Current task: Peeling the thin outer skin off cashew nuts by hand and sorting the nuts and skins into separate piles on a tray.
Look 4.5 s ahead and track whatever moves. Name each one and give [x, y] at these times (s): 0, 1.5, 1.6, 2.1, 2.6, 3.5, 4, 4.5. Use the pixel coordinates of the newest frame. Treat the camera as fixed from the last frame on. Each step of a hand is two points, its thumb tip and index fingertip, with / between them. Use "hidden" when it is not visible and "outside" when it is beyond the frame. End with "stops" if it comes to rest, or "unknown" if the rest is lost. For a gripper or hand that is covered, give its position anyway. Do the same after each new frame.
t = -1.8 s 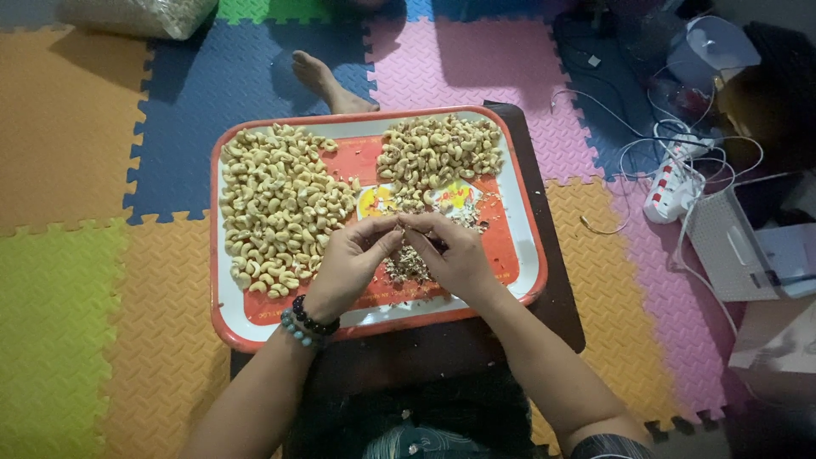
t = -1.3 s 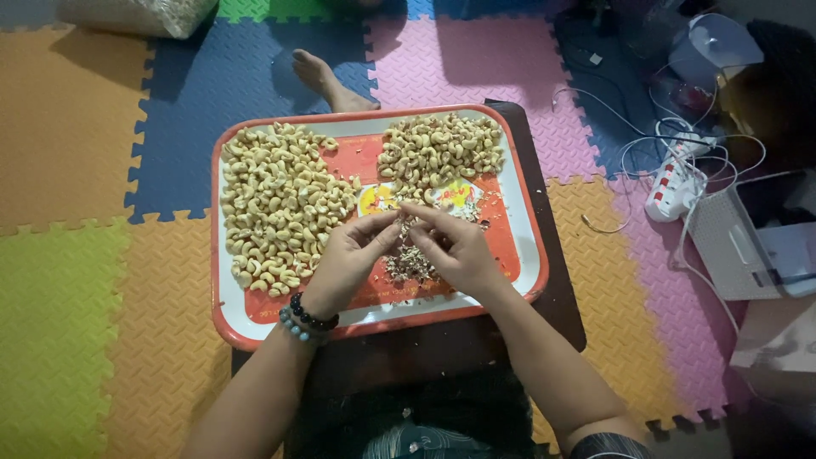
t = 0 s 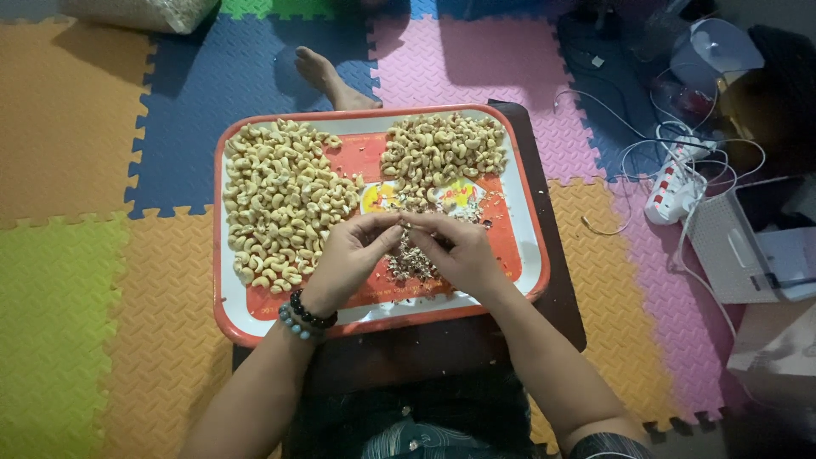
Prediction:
left hand: [401, 228]/[406, 216] [394, 223]/[401, 215] [395, 223]/[400, 214] [402, 225]/[402, 216] [387, 219]/[397, 207] [398, 222]/[401, 215] stops

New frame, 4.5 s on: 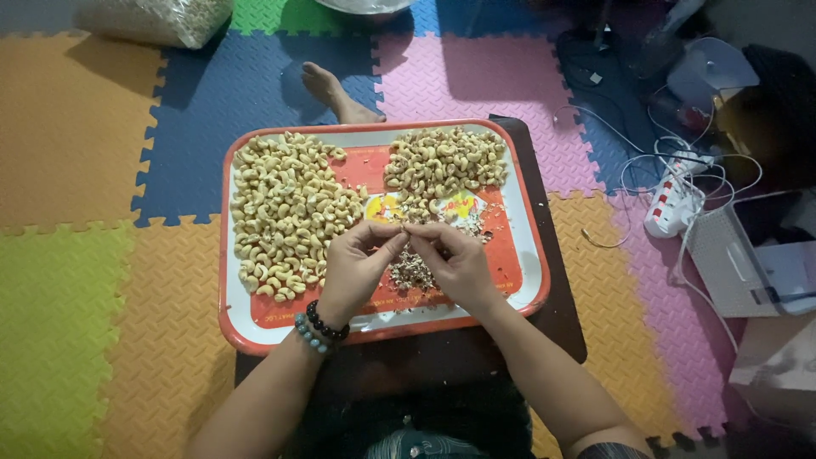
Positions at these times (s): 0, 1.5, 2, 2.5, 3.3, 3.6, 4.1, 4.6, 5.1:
cashew nut: [405, 229] [409, 230] [404, 230] [407, 234] [372, 204] [386, 214] [384, 215] [361, 210] hidden
left hand: [407, 237]/[402, 231] [408, 237]/[408, 226] [403, 235]/[399, 222] [408, 241]/[406, 228] [369, 208]/[371, 199] [383, 219]/[381, 214] [384, 221]/[381, 219] [362, 212]/[356, 210] [375, 222]/[374, 210]
right hand: [413, 239]/[406, 229] [416, 242]/[409, 233] [416, 246]/[407, 225] [416, 243]/[409, 234] [462, 212]/[463, 204] [401, 229]/[388, 198] [393, 229]/[382, 215] [437, 212]/[422, 192] [454, 224]/[447, 185]

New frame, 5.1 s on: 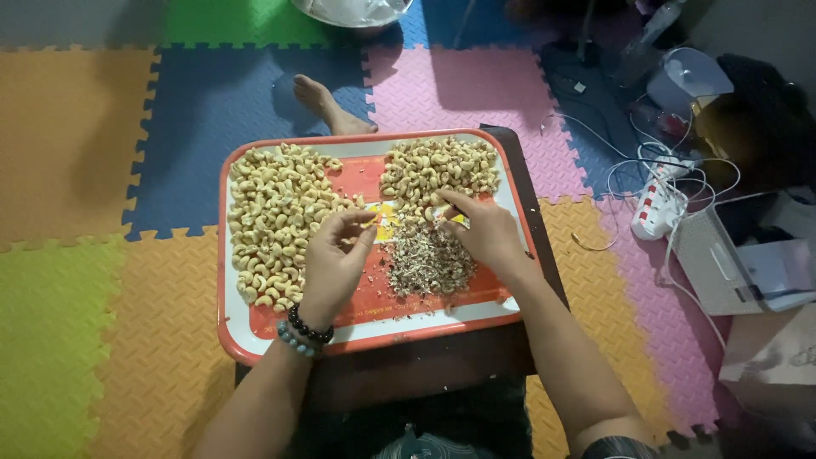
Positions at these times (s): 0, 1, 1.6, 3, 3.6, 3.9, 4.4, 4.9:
cashew nut: [440, 213] [406, 231] [403, 231] [406, 236] [402, 225] [402, 232] [400, 232] [395, 229]
left hand: [373, 229]/[373, 218] [405, 237]/[403, 220] [408, 243]/[401, 231] [412, 244]/[401, 230] [398, 232]/[396, 219] [396, 232]/[403, 222] [391, 233]/[402, 237] [386, 226]/[395, 232]
right hand: [450, 229]/[442, 191] [417, 242]/[406, 216] [419, 240]/[404, 225] [419, 233]/[406, 218] [420, 241]/[411, 217] [416, 242]/[408, 219] [418, 242]/[409, 221] [431, 228]/[422, 215]

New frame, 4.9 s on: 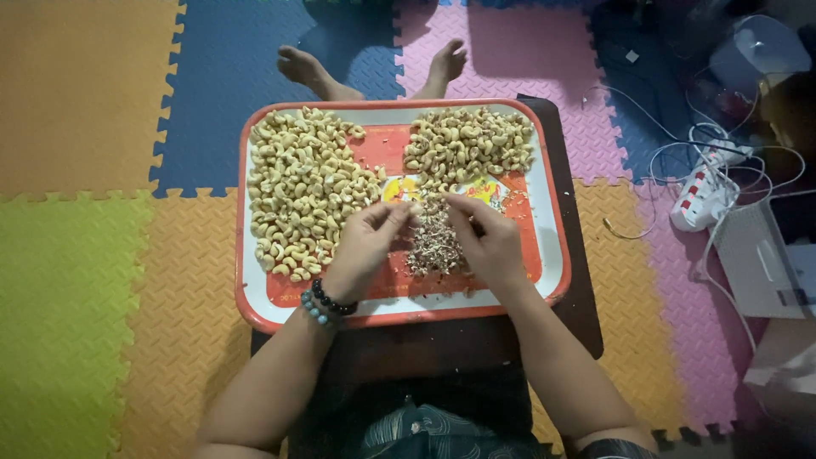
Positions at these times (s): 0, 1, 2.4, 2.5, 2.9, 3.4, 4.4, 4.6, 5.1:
small dark-handled peeling knife: hidden [519, 251] [445, 218] hidden hidden hidden hidden hidden hidden
left hand: [406, 203]/[415, 210] [417, 220]/[419, 210] [415, 216]/[416, 206] [411, 215]/[412, 203] [413, 215]/[415, 206] stops
right hand: [453, 208]/[444, 194] [441, 217]/[430, 201] [427, 218]/[427, 191] [436, 215]/[429, 192] [437, 212]/[423, 196] [436, 222]/[427, 195] [429, 217]/[420, 200] [427, 225]/[420, 197] [431, 225]/[424, 199]

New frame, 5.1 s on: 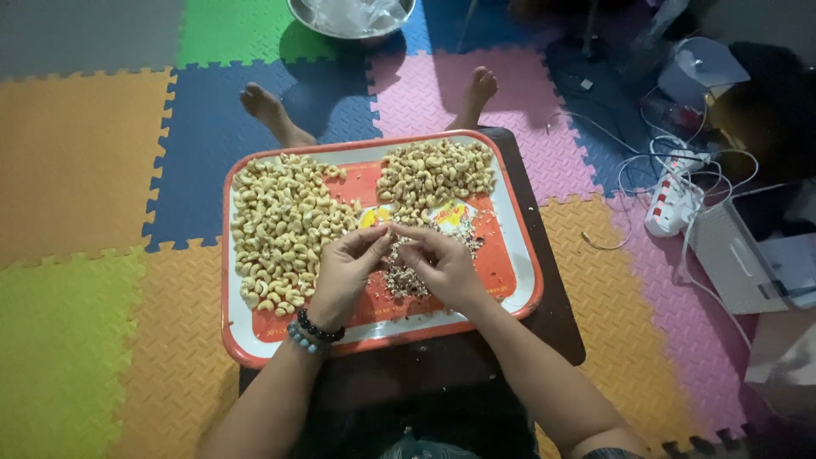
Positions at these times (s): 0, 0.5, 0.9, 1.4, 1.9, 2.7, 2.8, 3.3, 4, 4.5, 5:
small dark-handled peeling knife: hidden hidden [400, 248] [397, 250] [510, 259] [507, 260] [509, 262] [446, 232] hidden hidden hidden
cashew nut: hidden hidden hidden hidden hidden hidden hidden [423, 224] [413, 212] [394, 232] [393, 236]
left hand: [390, 238]/[391, 229] [391, 242]/[393, 235] [390, 235]/[399, 231] [387, 235]/[395, 237] [366, 229]/[343, 200] [404, 252]/[387, 219] [398, 252]/[381, 219] [395, 250]/[395, 223] [385, 233]/[385, 217] [392, 241]/[394, 216] [392, 246]/[395, 219]
right hand: [405, 251]/[396, 227] [403, 242]/[390, 227] [410, 242]/[400, 222] [405, 239]/[399, 230] [432, 229]/[437, 221] [428, 228]/[431, 220] [432, 233]/[434, 222] [421, 237]/[423, 219] [426, 223]/[413, 207] [407, 241]/[397, 222] [403, 250]/[397, 229]

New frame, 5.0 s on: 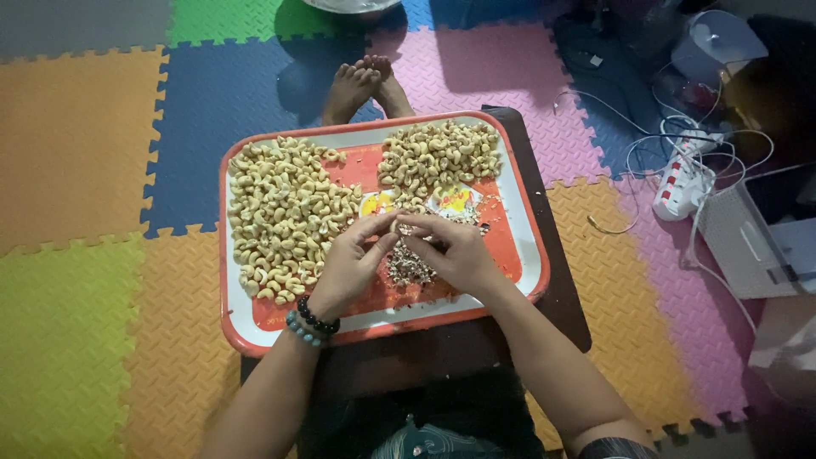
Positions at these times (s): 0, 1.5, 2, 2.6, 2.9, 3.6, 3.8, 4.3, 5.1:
small dark-handled peeling knife: hidden hidden [493, 263] [493, 269] [494, 267] [496, 265] [497, 264] [459, 254] [403, 238]
left hand: [396, 236]/[398, 208] [393, 233]/[395, 213] [396, 236]/[399, 220] [406, 239]/[401, 221] [408, 242]/[399, 224] [406, 238]/[399, 221] [408, 242]/[400, 225] [403, 236]/[403, 221] [386, 227]/[397, 217]

